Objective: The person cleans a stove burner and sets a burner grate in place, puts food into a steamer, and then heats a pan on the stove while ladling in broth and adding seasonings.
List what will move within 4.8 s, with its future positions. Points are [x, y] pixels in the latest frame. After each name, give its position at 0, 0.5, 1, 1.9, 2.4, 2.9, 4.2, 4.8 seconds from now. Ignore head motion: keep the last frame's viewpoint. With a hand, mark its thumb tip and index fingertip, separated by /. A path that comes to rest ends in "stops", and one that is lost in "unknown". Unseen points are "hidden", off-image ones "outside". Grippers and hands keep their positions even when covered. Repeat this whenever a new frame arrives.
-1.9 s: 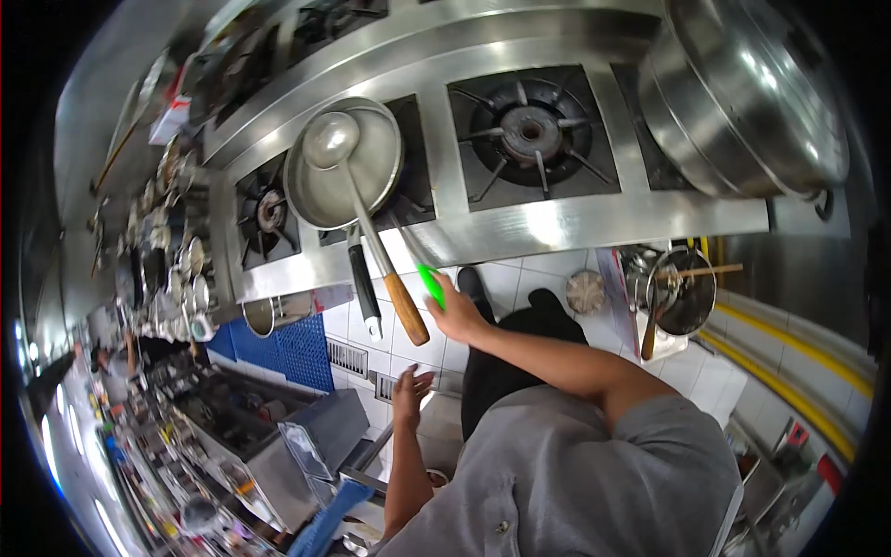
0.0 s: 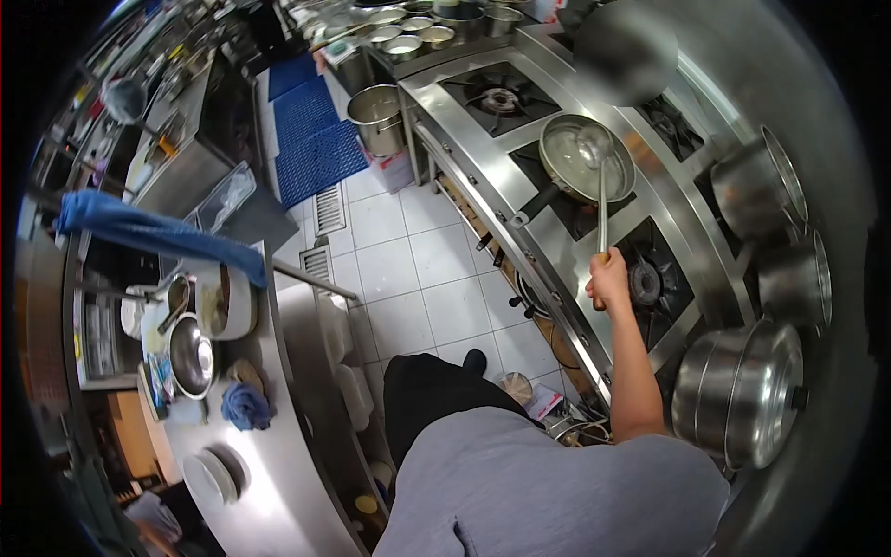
steel ladle with wooden handle: hidden [608, 213] [584, 207] [569, 203] [569, 203] [569, 203] hidden hidden
translucent plastic tub with brush: [223, 301] [223, 301] [221, 304] [294, 381] [390, 319] [472, 316] [544, 373] [536, 358]

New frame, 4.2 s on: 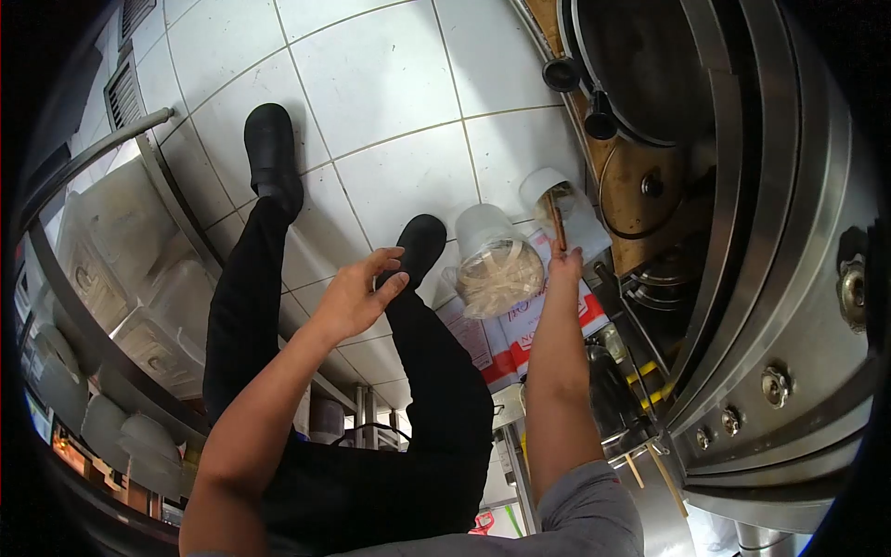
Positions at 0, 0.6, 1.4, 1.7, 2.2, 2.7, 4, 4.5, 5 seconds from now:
left hand: [405, 277]/[399, 251] [388, 353]/[384, 328] unknown
right hand: [575, 241]/[569, 244] [582, 259]/[582, 262] unknown

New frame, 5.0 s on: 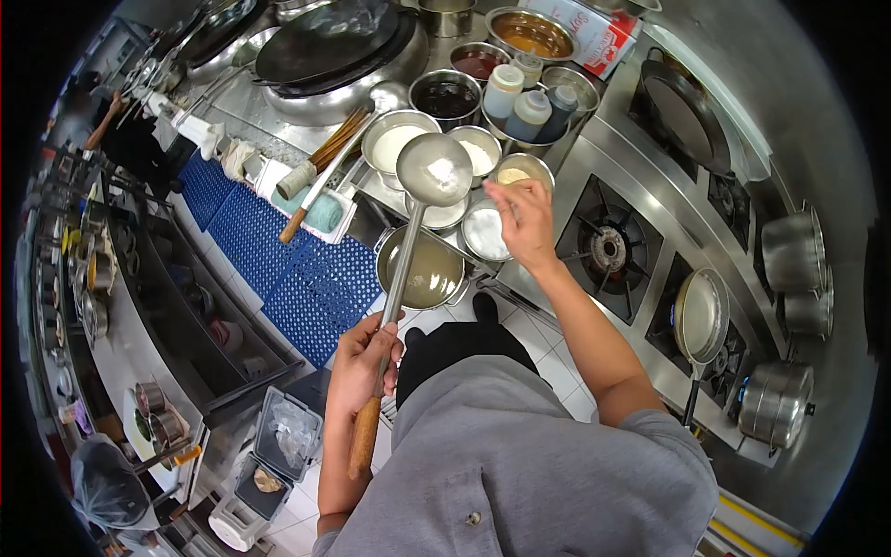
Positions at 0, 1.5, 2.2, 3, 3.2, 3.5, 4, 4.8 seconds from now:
steel ladle with wooden handle: [401, 276] [440, 266] [449, 249] [466, 267] [574, 295] [698, 346] [695, 373] [702, 349]
small metal seasoning spoon: [475, 180] [542, 179] [539, 187] [534, 189] stops
left hand: [393, 323]/[406, 323] [440, 322]/[437, 311] [449, 312]/[444, 301] [452, 320]/[458, 313] [551, 349]/[551, 340] [693, 375]/[683, 363] [636, 243]/[628, 229] [556, 115]/[521, 105]
right hand: [508, 189]/[501, 182] [562, 186]/[560, 183] [567, 185]/[557, 187] [549, 195]/[554, 191] [574, 239]/[578, 239] [671, 389]/[654, 384] [664, 413]/[671, 411] [689, 375]/[680, 369]

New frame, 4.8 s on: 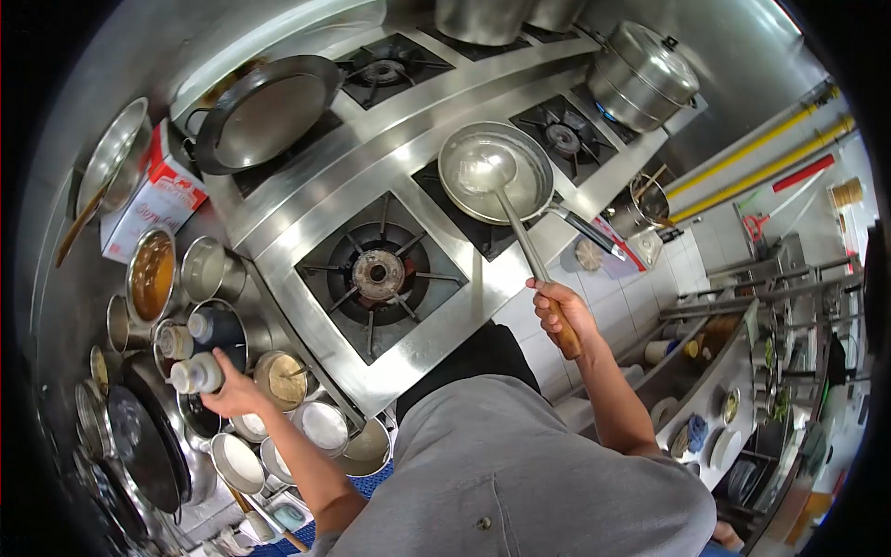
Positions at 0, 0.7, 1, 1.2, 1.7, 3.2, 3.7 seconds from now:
steel ladle with wooden handle: [523, 244] [552, 232] [558, 227] [564, 217] [563, 217] [539, 252] [550, 219]
squeeze bottle of dark sauce: [213, 370] [368, 233] [457, 220] [468, 210] [470, 192] [203, 370] [202, 368]
left hand: [216, 348]/[207, 378] [384, 221]/[338, 192] [481, 209]/[449, 183] [489, 209]/[462, 180] [490, 212]/[463, 175] [207, 346]/[166, 353] [193, 348]/[166, 369]
right hand: [543, 283]/[532, 285] [574, 285]/[568, 288] [586, 285]/[582, 290] [593, 279]/[592, 281] [593, 276]/[591, 277] [552, 303]/[544, 297] [558, 299]/[562, 289]

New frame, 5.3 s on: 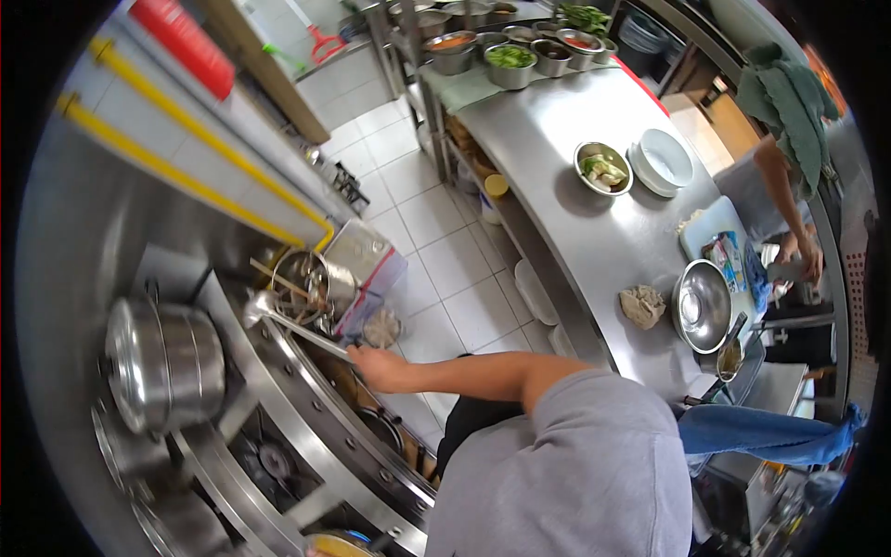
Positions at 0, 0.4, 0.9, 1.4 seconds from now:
steel ladle with wooden handle: [303, 331] [316, 291] [309, 280] hidden
left hand: [311, 530]/[286, 546] [322, 382]/[312, 376] [344, 301]/[347, 304] [454, 285]/[449, 282]
right hand: [359, 364]/[353, 352] [309, 330]/[312, 321] [402, 255]/[397, 249] [606, 198]/[609, 198]

